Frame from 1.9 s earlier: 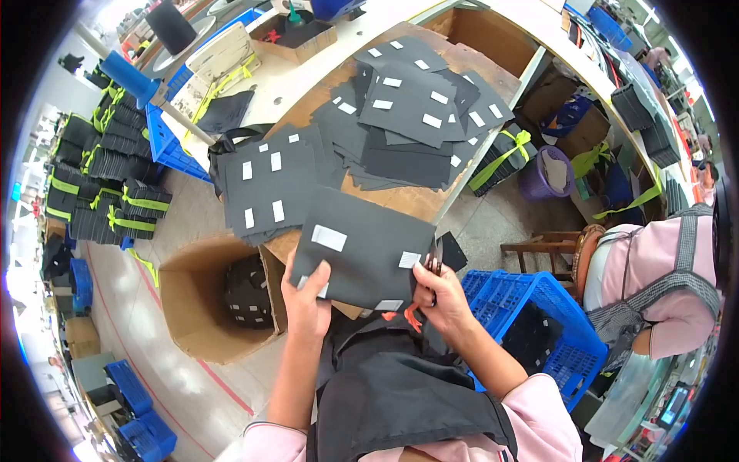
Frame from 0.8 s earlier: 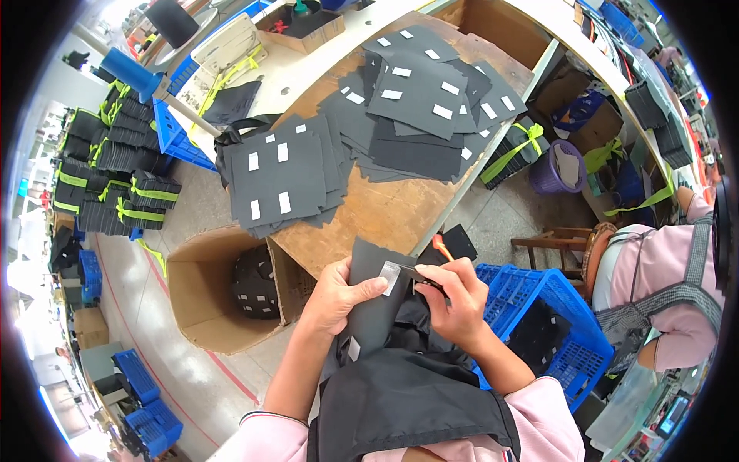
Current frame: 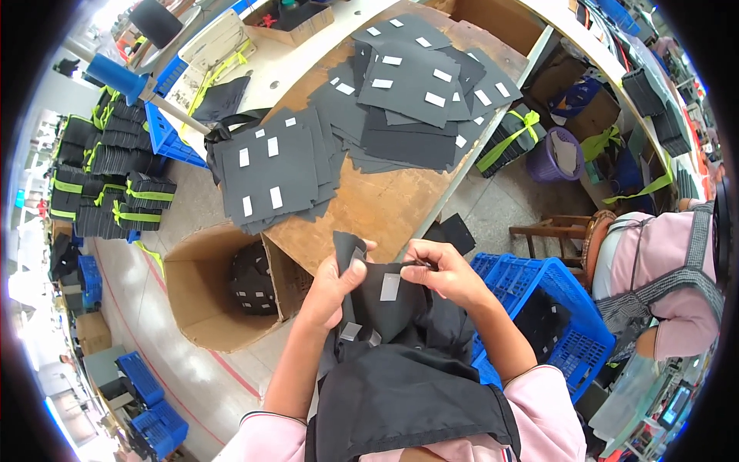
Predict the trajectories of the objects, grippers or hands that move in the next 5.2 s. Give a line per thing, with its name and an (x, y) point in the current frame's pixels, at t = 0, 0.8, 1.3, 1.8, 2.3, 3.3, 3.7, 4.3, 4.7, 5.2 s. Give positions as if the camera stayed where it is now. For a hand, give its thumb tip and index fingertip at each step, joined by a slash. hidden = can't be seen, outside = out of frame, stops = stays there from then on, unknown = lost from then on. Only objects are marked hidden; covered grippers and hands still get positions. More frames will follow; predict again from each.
thread snips with orange cord: (420, 264) (406, 276) (405, 281) (419, 278) (421, 278) (426, 124) (451, 168) (420, 251) (406, 258) (403, 263)
dark gray fabric panel with white patches: (379, 296) (380, 292) (380, 297) (384, 296) (379, 300) (272, 176) (266, 172) stops
dark gray fabric panel with white patches: (411, 81) (411, 81) (411, 81) (411, 81) (411, 81) (408, 76) (395, 125) (370, 273) (368, 285) (365, 288)
left hand: (364, 263)/(369, 251) (373, 259)/(359, 258) (374, 264)/(358, 260) (376, 263)/(362, 258) (377, 289)/(368, 269) (291, 175)/(274, 154) (350, 154)/(366, 155) (373, 235)/(377, 240) (377, 243)/(380, 250) (375, 250)/(375, 261)
right hand: (401, 280)/(410, 277) (408, 286)/(406, 267) (408, 292)/(408, 274) (414, 285)/(417, 268) (409, 288)/(410, 262) (424, 129)/(425, 111) (423, 180)/(423, 177) (413, 259)/(420, 238) (411, 267)/(411, 249) (413, 271)/(410, 255)

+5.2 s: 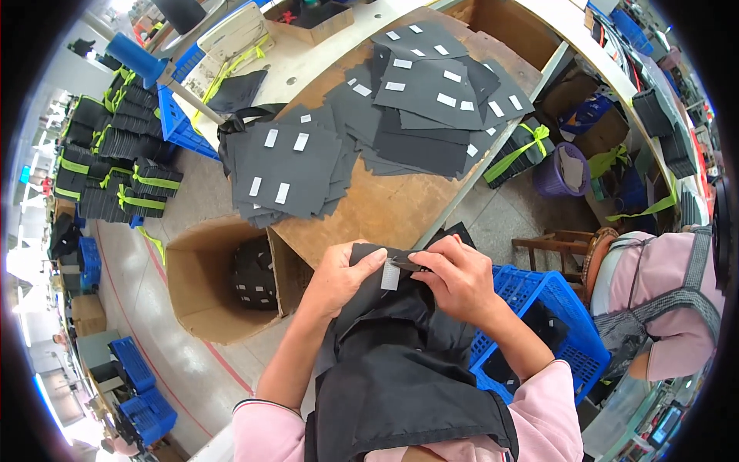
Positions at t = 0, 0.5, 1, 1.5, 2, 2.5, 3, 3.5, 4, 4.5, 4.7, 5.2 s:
thread snips with orange cord: (411, 264) (441, 256) (430, 252) (421, 272) (418, 270) (440, 243) (442, 261) (411, 271) (446, 244) (433, 274) (464, 261) (418, 277)
dark gray fabric panel with white patches: (375, 285) (378, 282) (386, 298) (385, 298) (382, 292) (361, 237) (375, 290) (383, 292) (386, 286) (384, 289) (393, 284) (396, 287)
left hand: (384, 251)/(383, 261) (381, 257)/(386, 262) (395, 276)/(393, 266) (401, 282)/(395, 269) (395, 276)/(390, 261) (311, 262)/(296, 238) (376, 256)/(379, 253) (383, 270)/(385, 261) (368, 255)/(370, 251) (375, 261)/(368, 251) (371, 257)/(367, 257) (374, 259)/(365, 263)
right hand: (419, 273)/(418, 257) (430, 264)/(434, 241) (412, 269)/(423, 255) (422, 280)/(427, 261) (418, 277)/(422, 262) (417, 249)/(415, 238) (425, 265)/(441, 239) (414, 281)/(416, 262) (435, 251)/(441, 212) (412, 281)/(410, 264) (444, 265)/(458, 238) (421, 286)/(421, 265)

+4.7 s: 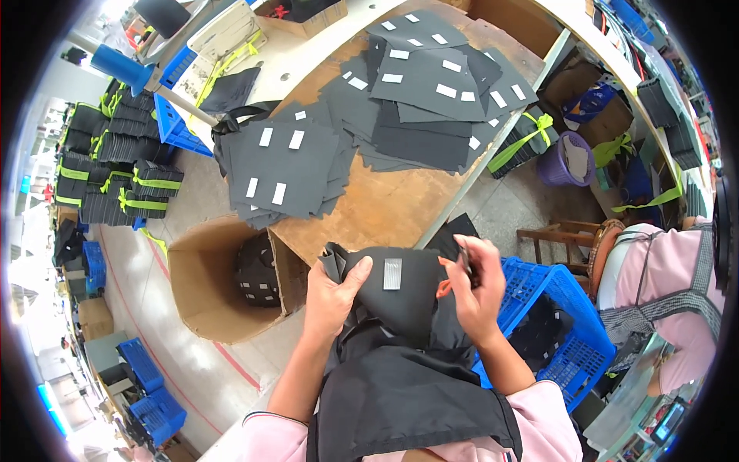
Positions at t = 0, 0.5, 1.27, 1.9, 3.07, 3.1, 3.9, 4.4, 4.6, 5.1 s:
thread snips with orange cord: (465, 262) (418, 279) (415, 287) (470, 184) (420, 227) (420, 228) (409, 270) (434, 264) (424, 258) (416, 276)
dark gray fabric panel with white patches: (390, 291) (393, 294) (384, 301) (304, 156) (298, 161) stops
dark gray fabric panel with white patches: (423, 73) (423, 73) (423, 73) (423, 73) (380, 268) (379, 271) (373, 296) stops
left hand: (369, 261)/(364, 260) (371, 263)/(363, 267) (370, 270)/(357, 263) (292, 166)/(261, 133) (379, 234)/(381, 234) (383, 239)/(385, 241) (383, 254)/(386, 267) (362, 247)/(372, 258) (398, 277)/(392, 266) (387, 281)/(387, 268)
right hand: (445, 267)/(458, 239) (422, 289)/(421, 268) (414, 290)/(416, 275) (460, 182)/(464, 171) (409, 239)/(404, 214) (408, 233)/(405, 211) (415, 281)/(416, 266) (420, 274)/(429, 270) (404, 268)/(412, 269) (418, 282)/(417, 265)

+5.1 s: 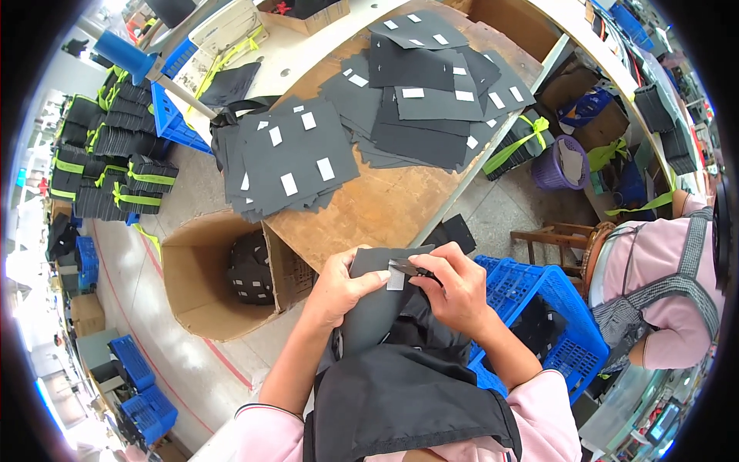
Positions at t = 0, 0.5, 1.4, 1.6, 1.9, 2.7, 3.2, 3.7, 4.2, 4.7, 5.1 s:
dark gray fabric panel with white patches: (375, 295) (372, 298) (367, 307) (369, 304) (370, 304) (367, 303) (366, 302) (363, 292) stops
left hand: (386, 274)/(386, 262) (386, 279)/(385, 268) (388, 289)/(390, 279) stops
right hand: (417, 277)/(416, 259) (426, 280)/(422, 262) (426, 286)/(423, 271) (424, 288)/(421, 271) (426, 287)/(424, 272) (430, 288)/(424, 277) (428, 281)/(425, 265) (409, 280)/(412, 262) (412, 275)/(417, 260) (409, 277)/(414, 261) (414, 273)/(413, 260)

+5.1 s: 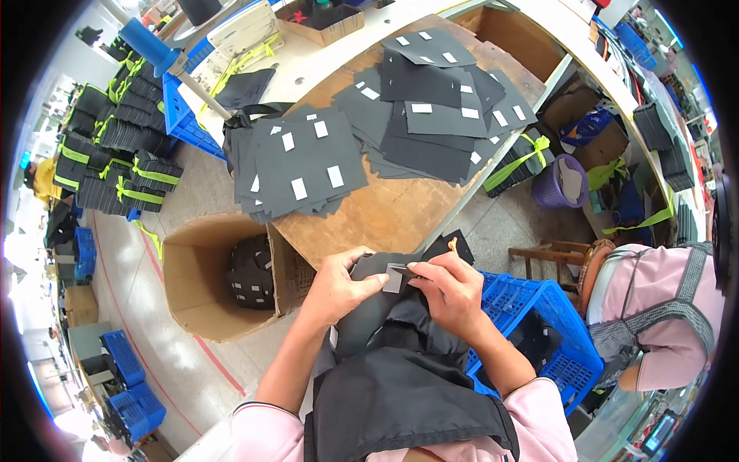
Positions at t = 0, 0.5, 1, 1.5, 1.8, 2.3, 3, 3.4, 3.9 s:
thread snips with orange cord: (411, 271) (438, 258) (430, 260) (412, 278) (431, 271) (437, 274) (429, 268) (421, 286) (457, 250)
dark gray fabric panel with white patches: (367, 298) (366, 240) (378, 301) (374, 300) (377, 302) (375, 293) (388, 304) (387, 301) (376, 271)
left hand: (387, 278)/(386, 268) (329, 261)/(315, 236) (383, 266)/(383, 269) (380, 262)/(383, 270) (387, 260)/(390, 265) (378, 254)/(380, 255) (383, 282)/(383, 272) (394, 289)/(385, 276) (374, 255)/(363, 237)
right hand: (417, 280)/(417, 266) (416, 270)/(411, 274) (418, 269)/(428, 244) (416, 293)/(419, 274) (425, 284)/(421, 265) (424, 284)/(438, 261) (415, 283)/(417, 264) (422, 295)/(424, 272) (444, 255)/(451, 233)

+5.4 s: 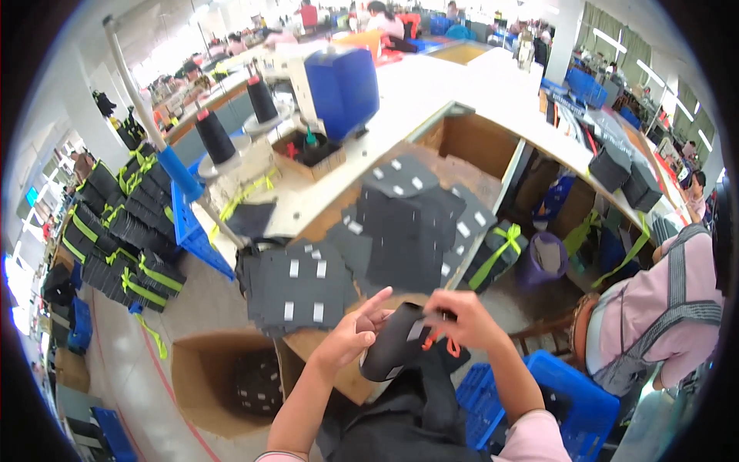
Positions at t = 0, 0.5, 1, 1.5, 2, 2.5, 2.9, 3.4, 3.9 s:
thread snips with orange cord: (439, 318) (446, 327) (413, 360) (411, 361) (407, 367) (409, 367) (419, 359) (414, 355) (413, 370)
dark gray fabric panel with white patches: (396, 341) (387, 371) (379, 384) (376, 386) (372, 387) (372, 388) (372, 381) (384, 390) (388, 389)
left hand: (377, 335)/(384, 286) (388, 358)/(388, 347) (386, 367)/(386, 358) (387, 371)/(387, 363) (383, 373)/(384, 365) (383, 375)/(385, 368) (378, 371)/(381, 365) (379, 360)/(376, 357) (381, 359)/(376, 348)
right hand: (435, 322)/(431, 314) (440, 330)/(436, 317) (412, 368)/(415, 352) (414, 369)/(414, 356) (416, 374)/(415, 359) (414, 374)/(413, 360) (413, 371)/(409, 333) (403, 364)/(412, 341) (416, 378)/(415, 364)

